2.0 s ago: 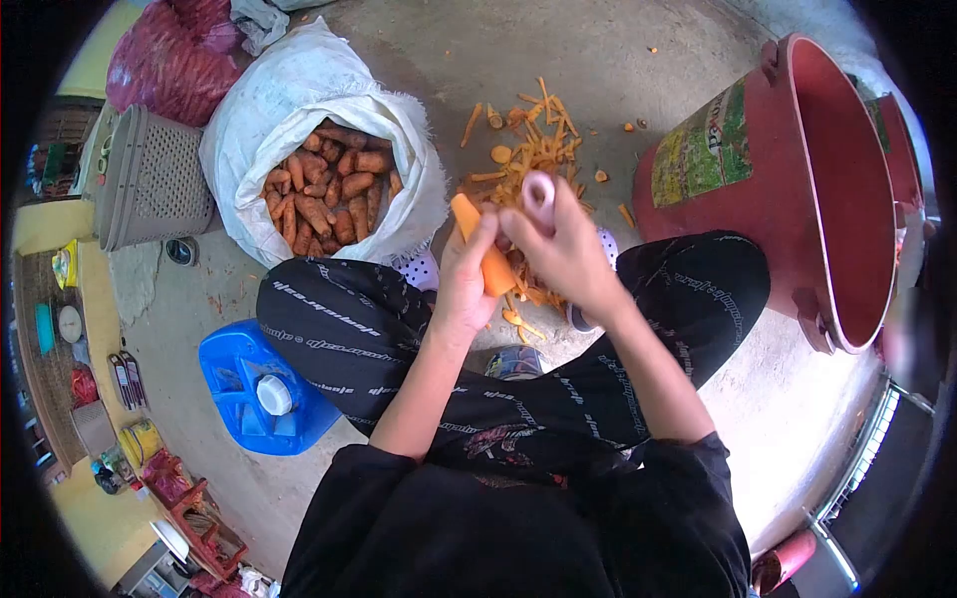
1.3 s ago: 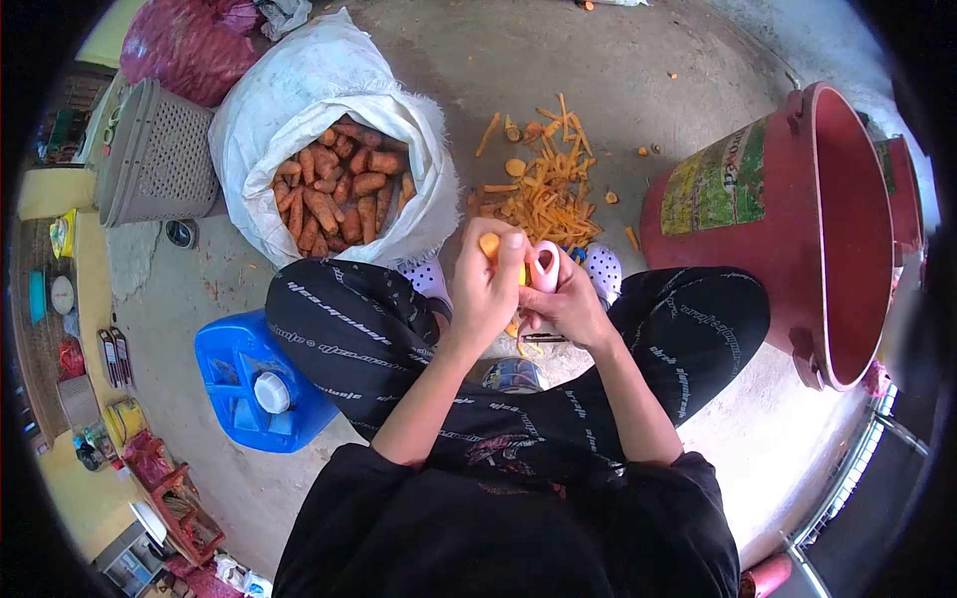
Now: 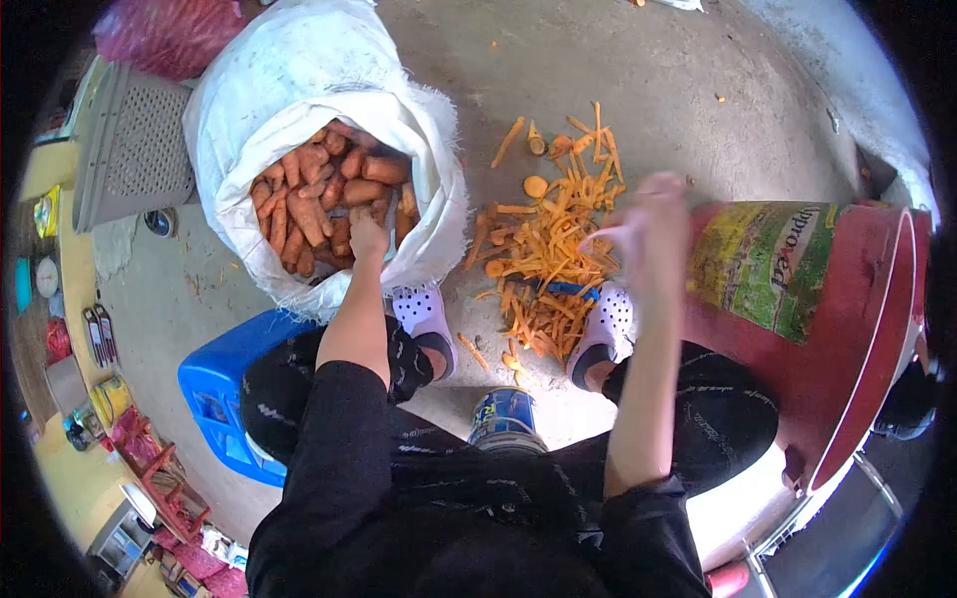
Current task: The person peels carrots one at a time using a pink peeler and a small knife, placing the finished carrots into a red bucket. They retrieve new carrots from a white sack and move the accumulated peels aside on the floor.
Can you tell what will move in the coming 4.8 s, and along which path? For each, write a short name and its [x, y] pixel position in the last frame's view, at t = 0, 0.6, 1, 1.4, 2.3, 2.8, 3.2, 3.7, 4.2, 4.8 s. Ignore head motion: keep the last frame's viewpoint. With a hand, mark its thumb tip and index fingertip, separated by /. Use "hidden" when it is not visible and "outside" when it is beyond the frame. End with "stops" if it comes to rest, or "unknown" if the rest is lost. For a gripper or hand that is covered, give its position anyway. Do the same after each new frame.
thick orange carrot: hidden [383, 218] [371, 206] [450, 218] [540, 348] [540, 344] [541, 340] [541, 329] [538, 332] [507, 314]
pink peeler: [625, 235] [501, 268] stops
small blue-handled knife: [556, 287] [547, 285] [546, 296] [620, 295] [606, 423] [602, 411] [587, 408] [598, 391] [588, 404] [617, 393]
left hand: [380, 219]/[366, 207] [390, 211]/[374, 204] [379, 220]/[361, 197] [482, 245]/[449, 211] [546, 356]/[542, 329] [550, 356]/[541, 330] [550, 355]/[544, 330] [549, 342]/[535, 316] [554, 346]/[529, 326] [538, 326]/[512, 299]
right hand: [648, 186]/[647, 186] [554, 277]/[561, 261] [552, 299]/[560, 291] [602, 285]/[608, 269] [527, 415]/[597, 361] [525, 397]/[593, 353] [515, 384]/[573, 355] [523, 372]/[585, 334] [519, 369]/[565, 350] [578, 346]/[600, 325]

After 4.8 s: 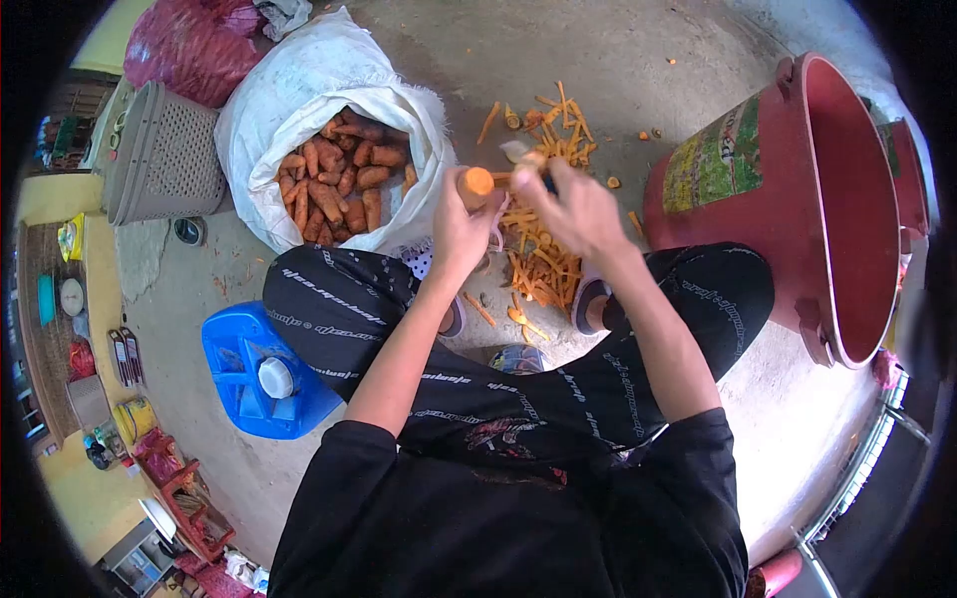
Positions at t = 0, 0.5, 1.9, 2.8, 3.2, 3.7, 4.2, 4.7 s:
thick orange carrot: [474, 187] [493, 199] [472, 195] [493, 192] [504, 204] [503, 217] [493, 204] [479, 222]
small blue-handled knife: [546, 176] [596, 166] [567, 162] [543, 180] [534, 190] [533, 201] [538, 193] [544, 221]
left hand: [501, 194]/[476, 175] [516, 207]/[492, 186] [504, 199]/[475, 180] [519, 204]/[501, 191] [518, 224]/[510, 207] [526, 233]/[521, 218] [506, 211]/[493, 193] [475, 197]/[487, 207]
right hand: [521, 176]/[552, 187] [550, 175]/[596, 163] [563, 146]/[574, 170] [498, 194]/[556, 190] [489, 202]/[548, 202] [488, 211]/[540, 207] [507, 192]/[533, 192] [526, 203]/[533, 208]

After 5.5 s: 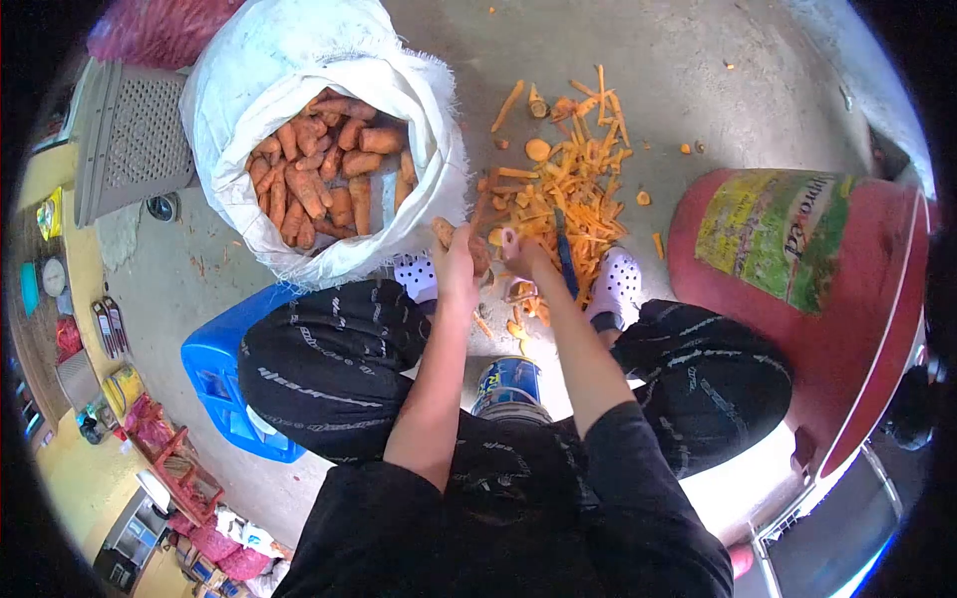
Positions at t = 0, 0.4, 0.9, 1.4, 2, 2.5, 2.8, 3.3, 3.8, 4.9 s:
thick orange carrot: [462, 248] [501, 270] [539, 346] [535, 348] [539, 358] [552, 359] [557, 361] [528, 340] [527, 342] [533, 377]
pink peeler: [513, 257] [611, 227] [610, 404] [589, 413] [572, 376] [597, 322] [629, 218] [596, 455] [580, 415] [604, 427]
left hand: [459, 222]/[468, 231] [479, 226]/[499, 230] [532, 306]/[554, 307] [522, 306]/[538, 316] [523, 324]/[546, 302] [535, 324]/[561, 329] [536, 338]/[562, 341] [507, 313]/[531, 322] [511, 325]/[530, 328] [498, 341]/[543, 341]
right hand: [505, 255]/[519, 238] [596, 175]/[591, 171] [637, 280]/[627, 290] [606, 290]/[594, 300] [568, 268]/[569, 280] [605, 225]/[602, 240] [624, 151]/[627, 157] [627, 322]/[613, 330] [594, 295]/[588, 305] [616, 311]/[613, 296]

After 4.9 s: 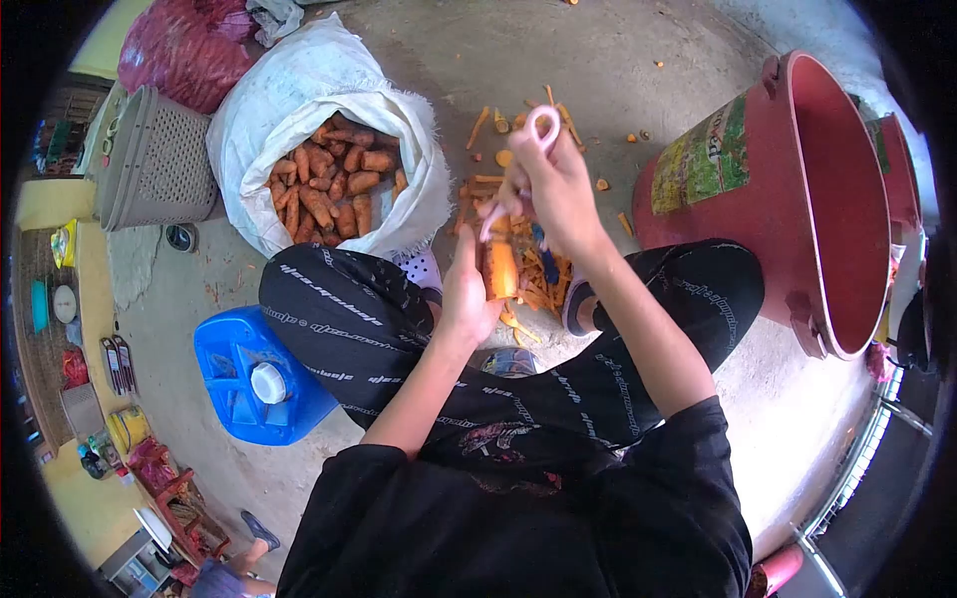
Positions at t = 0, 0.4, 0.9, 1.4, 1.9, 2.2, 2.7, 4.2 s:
thick orange carrot: [499, 262] [498, 256] [486, 243] [487, 242] [501, 270] [517, 263] [485, 250] [494, 259]
pink peeler: [519, 175] [516, 174] [561, 125] [516, 219] [511, 194] [529, 144] [537, 180] [548, 128]
left hand: [466, 227]/[502, 228] [459, 230]/[500, 223] [468, 221]/[492, 219] [471, 221]/[489, 227] [477, 234]/[499, 227] [495, 245]/[522, 230] [467, 232]/[491, 221] [476, 238]/[503, 228]
right hand: [518, 135]/[522, 141] [525, 128]/[526, 143] [559, 100]/[568, 102] [518, 165]/[517, 179] [508, 143]/[517, 162] [528, 112]/[530, 121] [541, 127]/[546, 142] [540, 104]/[548, 111]

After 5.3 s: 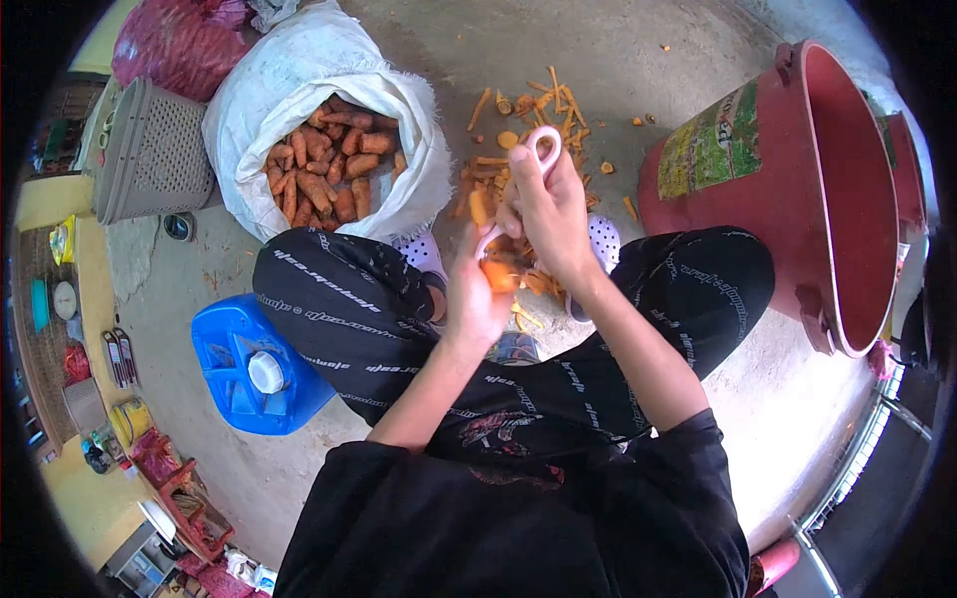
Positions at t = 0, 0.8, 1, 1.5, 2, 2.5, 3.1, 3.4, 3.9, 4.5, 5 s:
thick orange carrot: [492, 247] [480, 239] [481, 231] [474, 230] [480, 234] [508, 257] [475, 236] [476, 234] [478, 231] [502, 260] [476, 239]
pink peeler: [520, 206] [538, 119] [521, 208] [525, 220] [507, 207] [503, 134] [515, 204] [512, 222] [505, 211] [508, 122] [515, 228]
left hand: [472, 227]/[500, 213] [463, 217]/[494, 208] [462, 213]/[490, 204] [460, 213]/[489, 201] [468, 222]/[490, 207] [480, 234]/[513, 239] [460, 212]/[487, 201] [459, 216]/[483, 210] [463, 221]/[486, 209] [482, 236]/[514, 232] [456, 218]/[484, 214]
right hand: [522, 148]/[525, 163] [538, 77]/[542, 88] [525, 141]/[527, 163] [540, 154]/[536, 171] [504, 151]/[507, 167] [503, 95]/[509, 109] [526, 142]/[528, 159] [518, 172]/[522, 182] [499, 153]/[503, 163] [503, 88]/[510, 101] [526, 170]/[522, 181]

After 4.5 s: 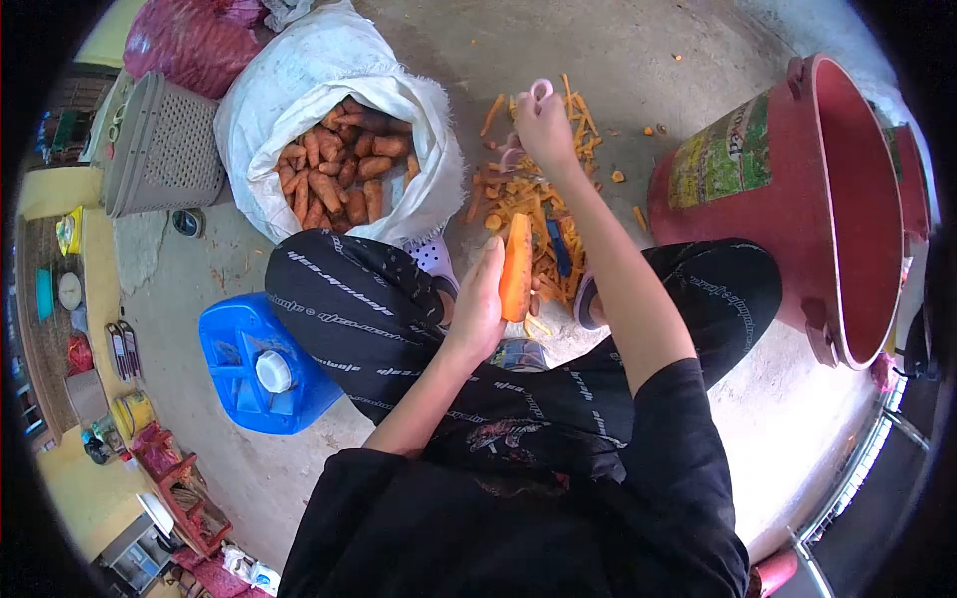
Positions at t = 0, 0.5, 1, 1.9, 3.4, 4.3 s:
thick orange carrot: [516, 268] [491, 246] [487, 247] [509, 267] [477, 241] [480, 254]
pink peeler: [523, 130] [533, 238] [541, 234] [529, 138] [515, 231] [500, 236]
left hand: [497, 243]/[528, 240] [471, 225]/[499, 221] [481, 219]/[505, 217] [488, 242]/[524, 229] [459, 225]/[483, 224] [464, 233]/[488, 230]
right hand: [520, 96]/[526, 109] [546, 181]/[541, 191] [557, 175]/[556, 191] [530, 103]/[531, 113] [518, 174]/[523, 191] [488, 185]/[497, 196]

